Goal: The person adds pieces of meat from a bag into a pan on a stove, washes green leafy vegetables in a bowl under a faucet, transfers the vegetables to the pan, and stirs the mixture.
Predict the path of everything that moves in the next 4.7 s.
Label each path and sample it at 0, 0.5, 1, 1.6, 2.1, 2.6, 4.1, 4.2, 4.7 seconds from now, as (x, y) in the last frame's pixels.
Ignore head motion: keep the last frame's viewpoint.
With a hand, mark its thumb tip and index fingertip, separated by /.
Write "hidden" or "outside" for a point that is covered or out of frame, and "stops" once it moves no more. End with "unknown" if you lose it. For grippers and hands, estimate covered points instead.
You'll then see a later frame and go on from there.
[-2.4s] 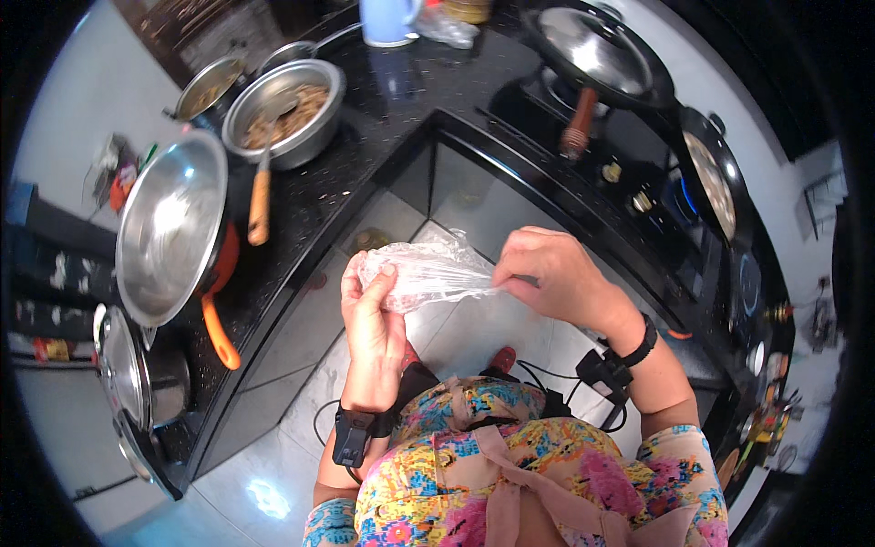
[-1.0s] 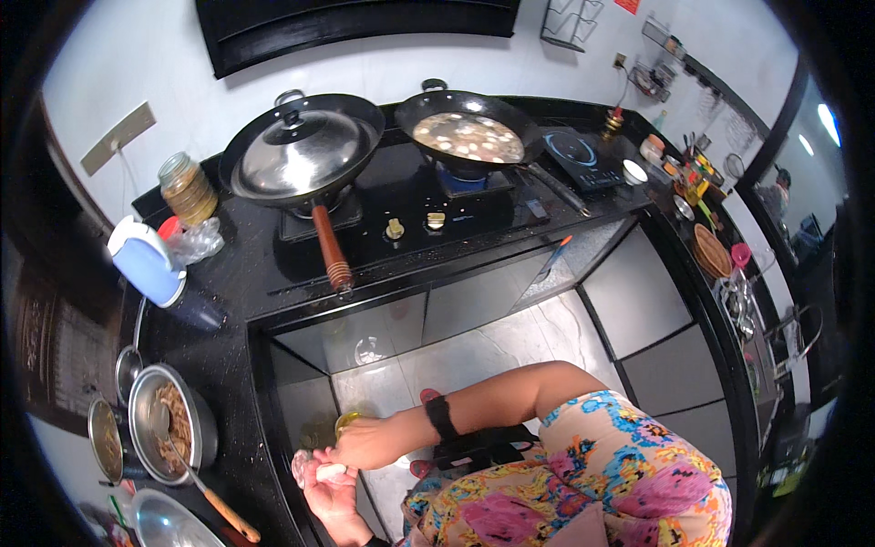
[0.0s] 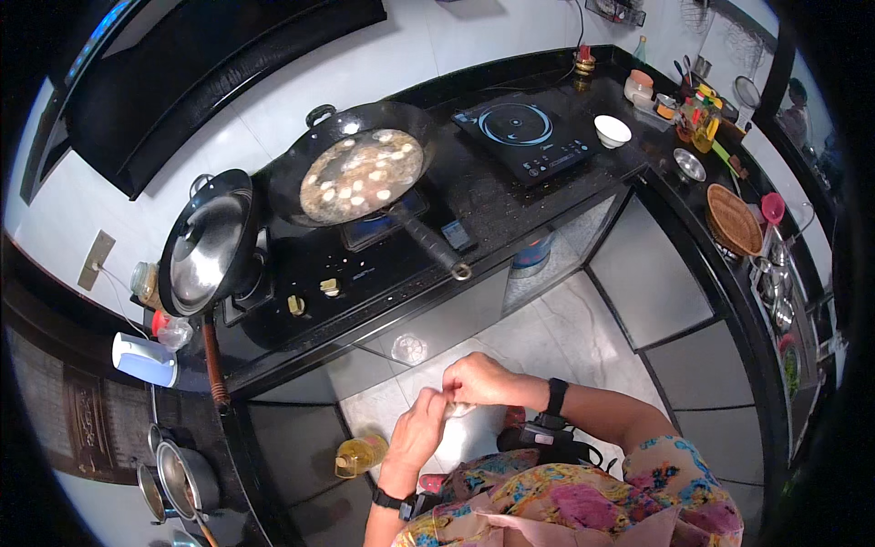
small clear plastic bag of meat: (455, 408) (509, 361) (479, 351) (501, 354) (560, 330) (670, 317) (720, 159) stops
left hand: (441, 413)/(449, 397) (498, 363)/(510, 343) (477, 344)/(477, 343) (498, 356)/(500, 347) (564, 331)/(566, 324) (680, 322)/(681, 316) (690, 142)/(679, 125) (716, 159)/(706, 143) (772, 230)/(765, 217)
right hand: (452, 394)/(452, 388) (513, 347)/(509, 334) (490, 349)/(487, 340) (503, 358)/(509, 352) (589, 344)/(591, 334) (720, 307)/(728, 285) (798, 384)/(802, 385) (795, 383)/(799, 383) (813, 340)/(818, 336)

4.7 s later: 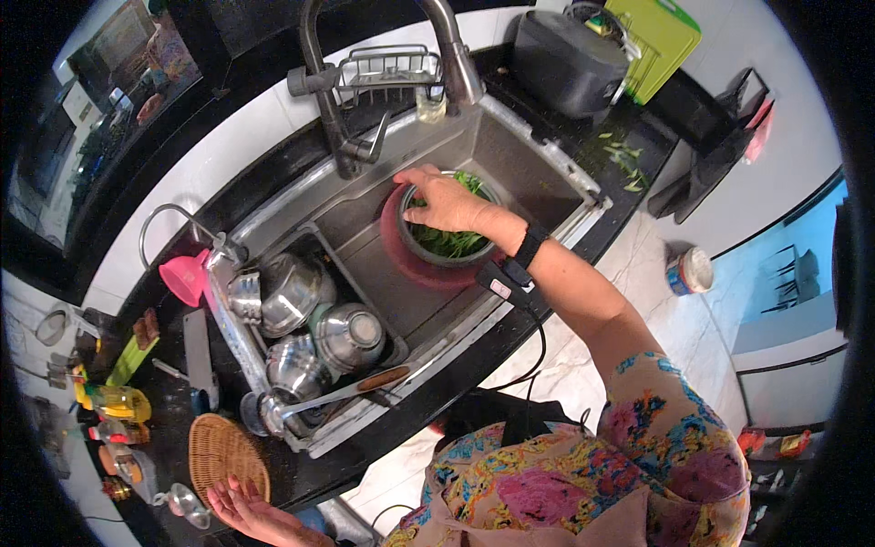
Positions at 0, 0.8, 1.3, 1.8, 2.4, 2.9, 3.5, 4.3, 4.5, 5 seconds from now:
left hand: (226, 490)/(211, 484) (429, 295)/(407, 292) (437, 276)/(421, 277) (423, 277)/(422, 275) (403, 287)/(406, 289) (414, 283)/(414, 282) (416, 276)/(419, 276) (423, 276)/(421, 276) (438, 272)/(435, 273) (434, 264)/(425, 267)
right hand: (412, 211)/(406, 179) (430, 136)/(415, 109) (454, 185)/(443, 181) (458, 212)/(448, 211) (449, 209)/(443, 215) (452, 202)/(450, 210) (444, 234)/(440, 246) (485, 210)/(482, 193) (491, 208)/(487, 185) (488, 208)/(482, 183)

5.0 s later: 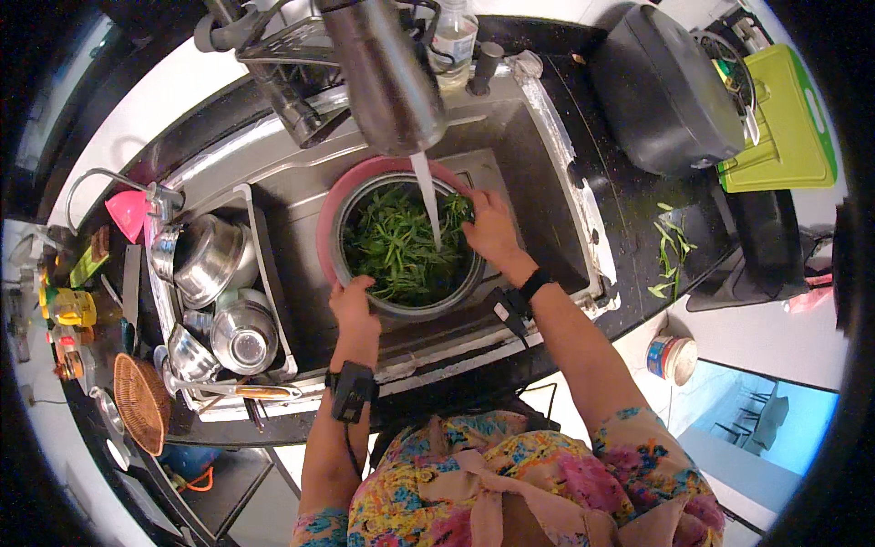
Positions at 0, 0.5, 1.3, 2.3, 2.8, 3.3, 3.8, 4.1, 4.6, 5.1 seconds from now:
round metal pot: (407, 245) (387, 271) (317, 287) (287, 335) (406, 361) (409, 397) (375, 432) stops
bunch of green leafy vegetables: (405, 246) (381, 274) (311, 294) (270, 356) (413, 388) (409, 413) (375, 446) (372, 448) (370, 459) (375, 449)
left hand: (367, 277)/(358, 275) (341, 326)/(329, 316) (283, 361)/(270, 348) (264, 416)/(242, 400) (372, 438)/(348, 431) (387, 465)/(365, 457) (367, 489)/(349, 486) (368, 486)/(352, 482) stops
right hand: (468, 225)/(473, 191) (430, 258)/(428, 248) (318, 242)/(311, 232) (295, 368)/(246, 349) (383, 393)/(377, 380) (446, 392)/(441, 383) (436, 415)/(424, 415) (431, 423)/(418, 424) (389, 455)/(384, 450) (376, 426)/(376, 421)

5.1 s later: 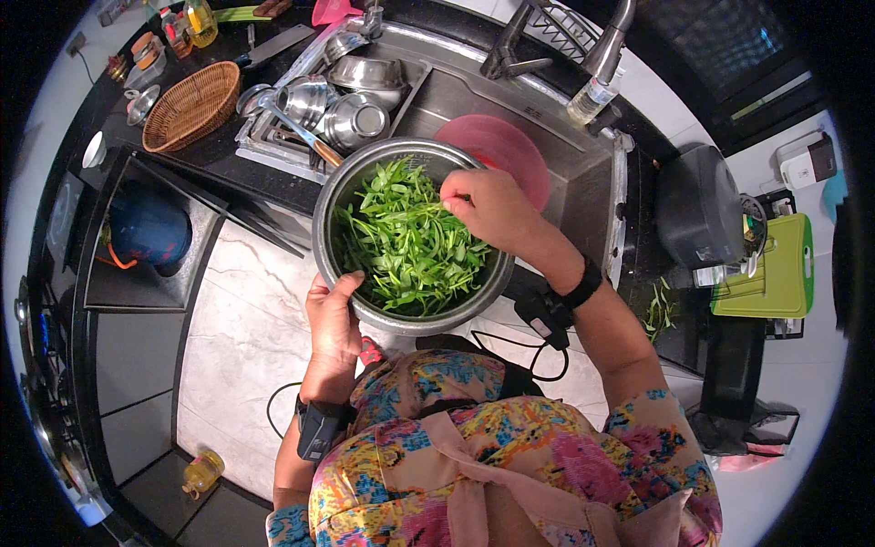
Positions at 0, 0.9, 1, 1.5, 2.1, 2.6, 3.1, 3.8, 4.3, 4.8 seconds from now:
bunch of green leafy vegetables: (412, 239) (410, 239) (409, 237) (412, 237) (417, 221) (403, 241) (416, 239) (411, 243) (406, 232) (404, 242)
left hand: (359, 276)/(353, 262) (352, 272)/(351, 255) (352, 272)/(351, 255) (352, 270)/(349, 255) (333, 260)/(343, 255) (356, 271)/(345, 263) (365, 265)/(354, 259) (359, 267)/(346, 263) (352, 265)/(338, 263) (353, 272)/(340, 268)
right hand: (449, 204)/(451, 202) (452, 203)/(450, 200) (449, 205)/(448, 200) (476, 171)/(476, 171) (354, 275)/(359, 271) (418, 211)/(417, 207) (614, 215)/(618, 215) (443, 193)/(442, 188) (429, 296)/(426, 287) (433, 221)/(435, 213)

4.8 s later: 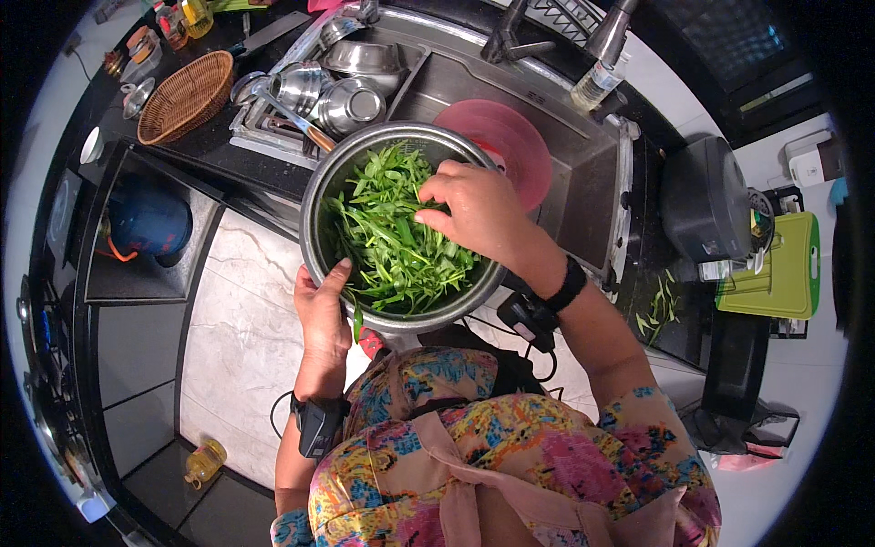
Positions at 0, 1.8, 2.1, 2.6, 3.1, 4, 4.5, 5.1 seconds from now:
round metal pot: (405, 226) (409, 221) (407, 221) (407, 223) (330, 292) (118, 438) (79, 435) (57, 424)
bunch of green leafy vegetables: (399, 231) (410, 210) (409, 224) (408, 227) (329, 303) (114, 446) (72, 445) hidden
left hand: (347, 262)/(334, 257) (363, 259)/(353, 254) (353, 256)/(344, 237) (339, 249)/(317, 240) (281, 338)/(273, 331) (130, 481)/(131, 477) (91, 481)/(92, 478) unknown
right hand: (429, 209)/(432, 201) (376, 233)/(366, 230) (591, 181)/(596, 172) (653, 212)/(660, 194) (411, 330)/(315, 294) (94, 439)/(83, 440) unknown

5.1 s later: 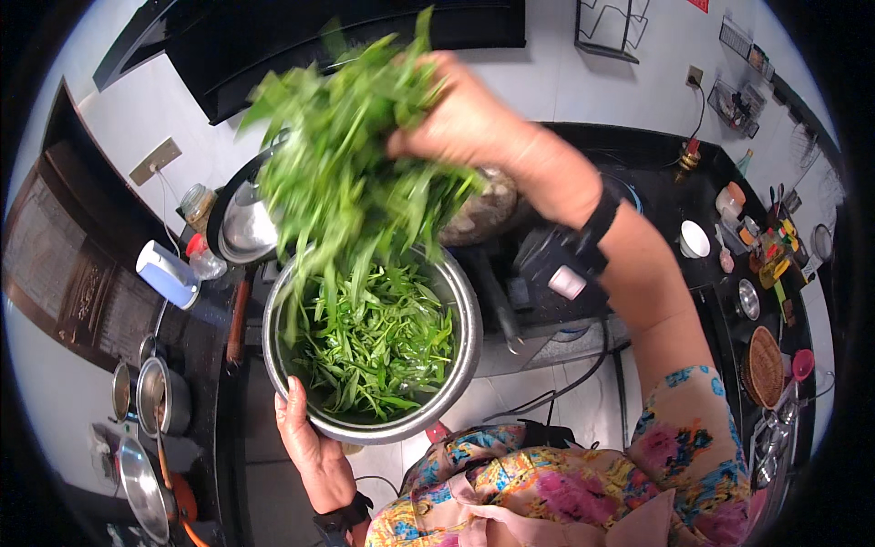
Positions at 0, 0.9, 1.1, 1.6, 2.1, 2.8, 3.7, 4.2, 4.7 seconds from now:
round metal pot: (372, 339) (342, 287) (343, 290) (356, 304) (344, 300) (352, 304) (334, 314) (335, 320) (329, 325)
bunch of green leafy vegetables: (362, 239) (350, 297) (347, 305) (372, 323) (331, 256) (349, 319) (420, 198) stops
left hand: (292, 380)/(292, 362) (268, 323)/(269, 312) (273, 328)/(273, 313) (287, 340)/(289, 329) (280, 328)/(281, 323) (281, 335)/(282, 326) (275, 351)/(273, 345) (289, 354)/(285, 359) (285, 358)/(281, 365)
right hand: (381, 149)/(367, 105) (376, 179)/(349, 149) (384, 296)/(306, 261) (370, 289)/(346, 296) (337, 212)/(314, 212) (348, 284)/(331, 283) (373, 165)/(366, 166) (351, 360)/(324, 356) (357, 316)/(339, 310)

